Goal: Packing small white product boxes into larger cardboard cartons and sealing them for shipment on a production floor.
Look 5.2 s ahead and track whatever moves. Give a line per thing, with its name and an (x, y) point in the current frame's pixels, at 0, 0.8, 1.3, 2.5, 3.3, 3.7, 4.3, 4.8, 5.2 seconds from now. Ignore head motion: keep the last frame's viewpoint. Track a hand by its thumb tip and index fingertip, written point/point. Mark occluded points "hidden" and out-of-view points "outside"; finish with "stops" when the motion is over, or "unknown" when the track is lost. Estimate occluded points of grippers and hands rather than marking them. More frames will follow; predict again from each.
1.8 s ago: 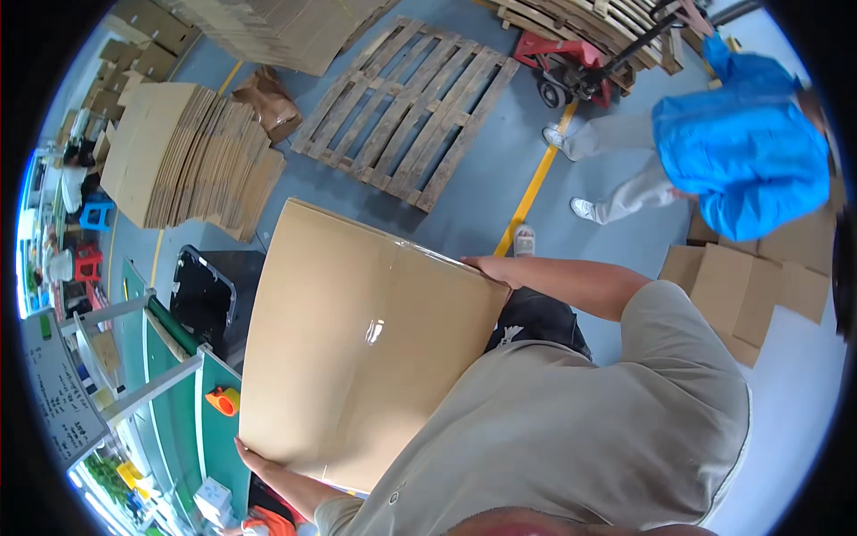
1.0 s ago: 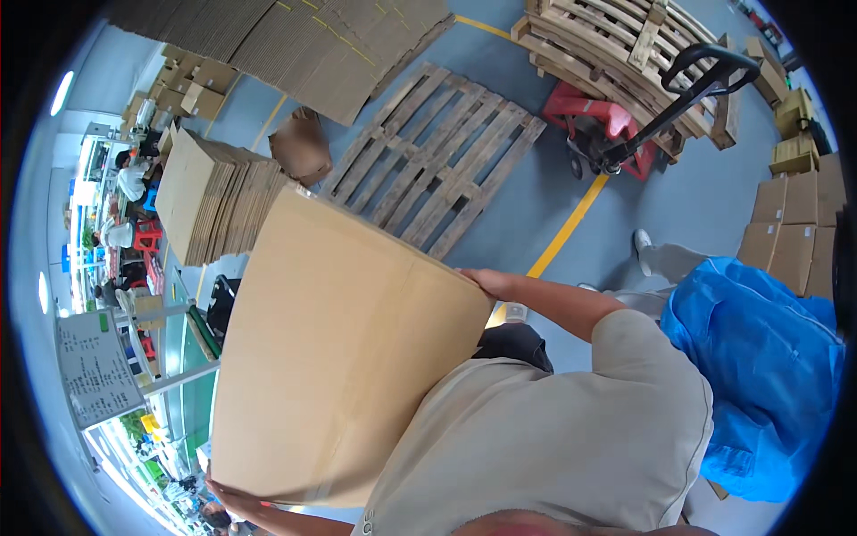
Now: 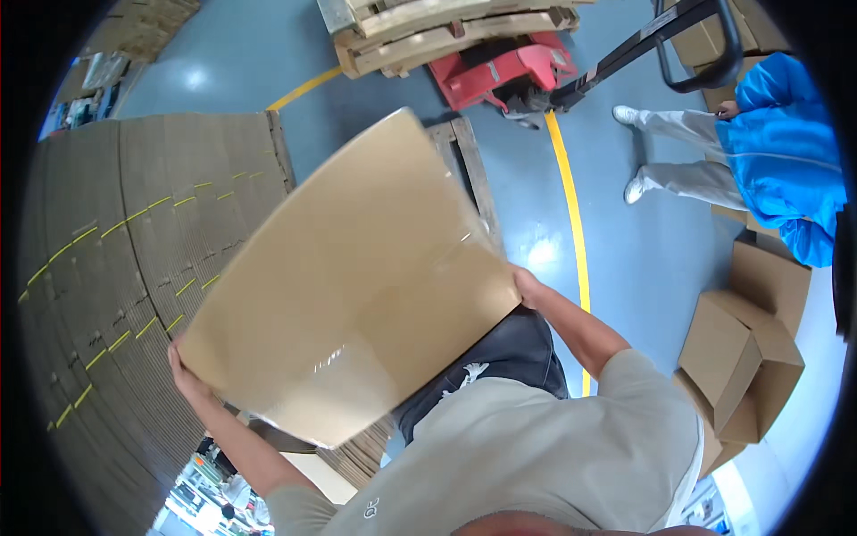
large sealed cardboard carton: (351, 281) (381, 180) (468, 320) stops
large open cardboard carton: (739, 364) (739, 364) (739, 364) (739, 364) (739, 364) (739, 364) (739, 364) (739, 364) (766, 354)
left hand: (175, 346)/(183, 331) (277, 162)/(284, 165) (379, 312)/(379, 311) (703, 164)/(697, 158) (655, 369)/(654, 363) (672, 367)/(673, 361) (660, 441)/(660, 436) (733, 427)/(738, 416) (753, 415)/(753, 408)
right hand: (500, 263)/(486, 269) (502, 223)/(503, 234) (430, 317)/(432, 314) (530, 255)/(527, 261) (591, 354)/(592, 346) (618, 330)/(613, 329) (573, 452)/(571, 447) (613, 480)/(611, 477) (692, 447)/(691, 443)

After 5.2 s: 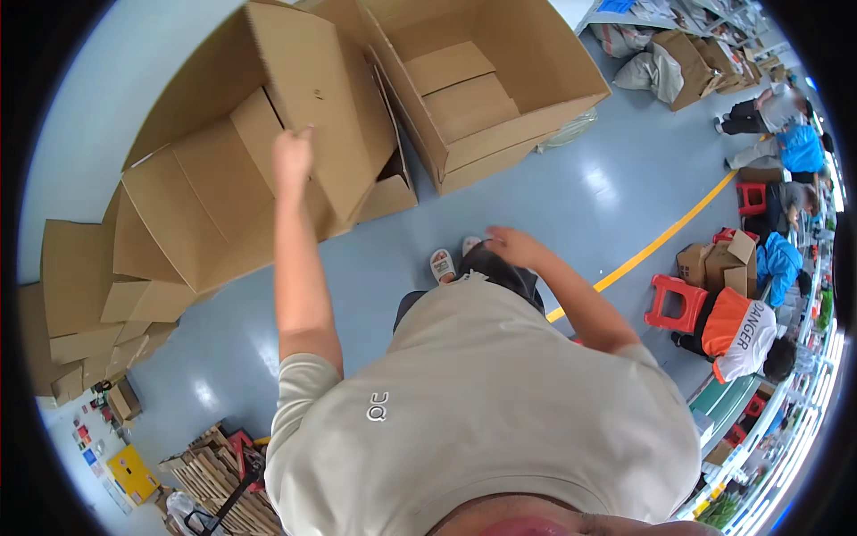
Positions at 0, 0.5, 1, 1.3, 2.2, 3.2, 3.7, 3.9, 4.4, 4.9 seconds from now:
large open cardboard carton: (248, 154) (192, 174) (257, 142) (370, 194) (477, 502) (481, 531) outside outside outside (485, 526)
left hand: (309, 127)/(304, 139) (63, 163)/(71, 154) unknown
right hand: (489, 246)/(488, 234) (430, 209)/(427, 199) (458, 211)/(431, 204) (503, 336)/(487, 316) (400, 524)/(404, 513) (387, 533)/(389, 522) outside/(410, 525) outside outside outside

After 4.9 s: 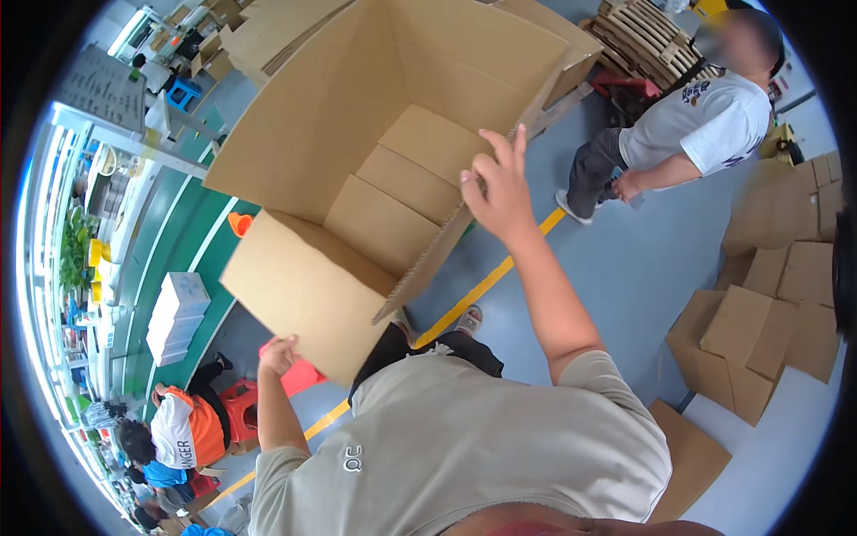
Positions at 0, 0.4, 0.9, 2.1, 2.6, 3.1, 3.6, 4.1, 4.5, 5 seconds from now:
large open cardboard carton: (388, 181) (387, 175) (395, 166) (392, 167) (390, 176) (428, 188) (407, 178) (430, 203) (454, 194) (401, 182)
left hand: (289, 337)/(295, 332) (357, 302)/(356, 305) (361, 302)/(353, 299) (288, 94)/(301, 94) (271, 83)/(284, 86) (320, 144)/(326, 150) (304, 146)/(311, 131) (275, 243)/(293, 236) (318, 252)/(344, 242) (309, 319)/(317, 295)
right hand: (467, 178)/(480, 181) (469, 176)/(469, 141) (437, 227)/(474, 181) (433, 210)/(454, 230) (490, 269)/(486, 273) (479, 300)/(479, 310) (387, 275)/(407, 273) (91, 298)/(67, 284) (96, 368)/(77, 360) (133, 467)/(103, 453)

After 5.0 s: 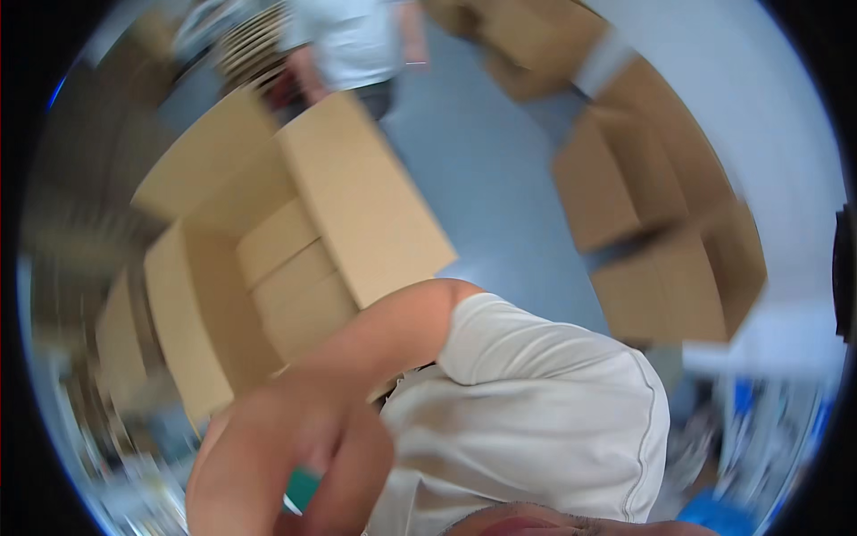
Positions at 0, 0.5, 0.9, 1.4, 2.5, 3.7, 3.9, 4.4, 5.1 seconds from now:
row of five small white product boxes: hidden outside outside outside outside outside outside (278, 475) (292, 311)
left hand: (378, 384)/(358, 368) (467, 461)/(469, 465) (505, 431)/(505, 430) (531, 477)/(536, 473) (439, 530)/(444, 525) outside outside outside (215, 361)/(227, 362)
right hand: outside outside outside (357, 481)/(354, 478) (334, 494)/(338, 487) (297, 501)/(300, 484) (286, 496)/(282, 481) (317, 396)/(303, 375) (343, 249)/(364, 243)

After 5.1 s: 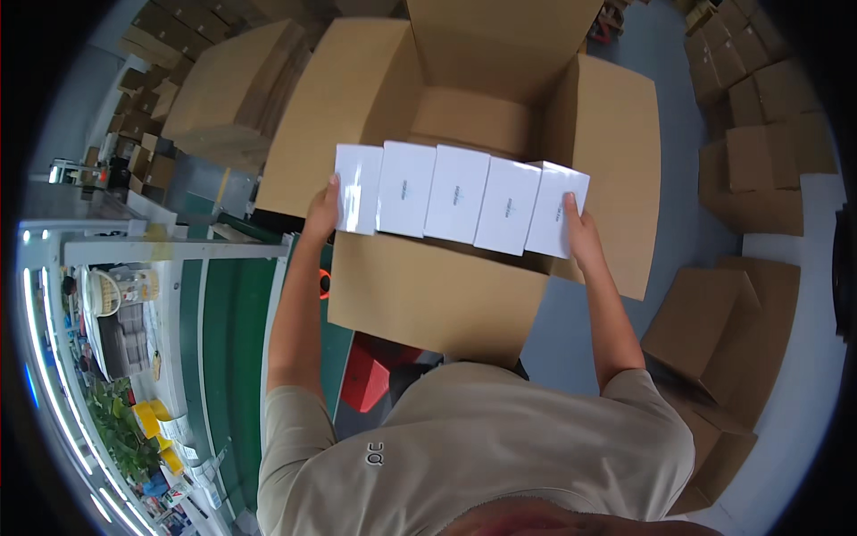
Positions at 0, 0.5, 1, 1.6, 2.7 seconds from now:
row of five small white product boxes: (457, 196) (448, 217) (453, 221) (458, 232) hidden
left hand: (329, 174)/(333, 183) (377, 226)/(369, 236) (374, 226)/(373, 228) (375, 224)/(374, 226) (403, 406)/(400, 402)
right hand: (565, 196)/(568, 201) (519, 202)/(537, 187) (472, 189)/(481, 193) (422, 176)/(423, 187) (423, 241)/(437, 214)

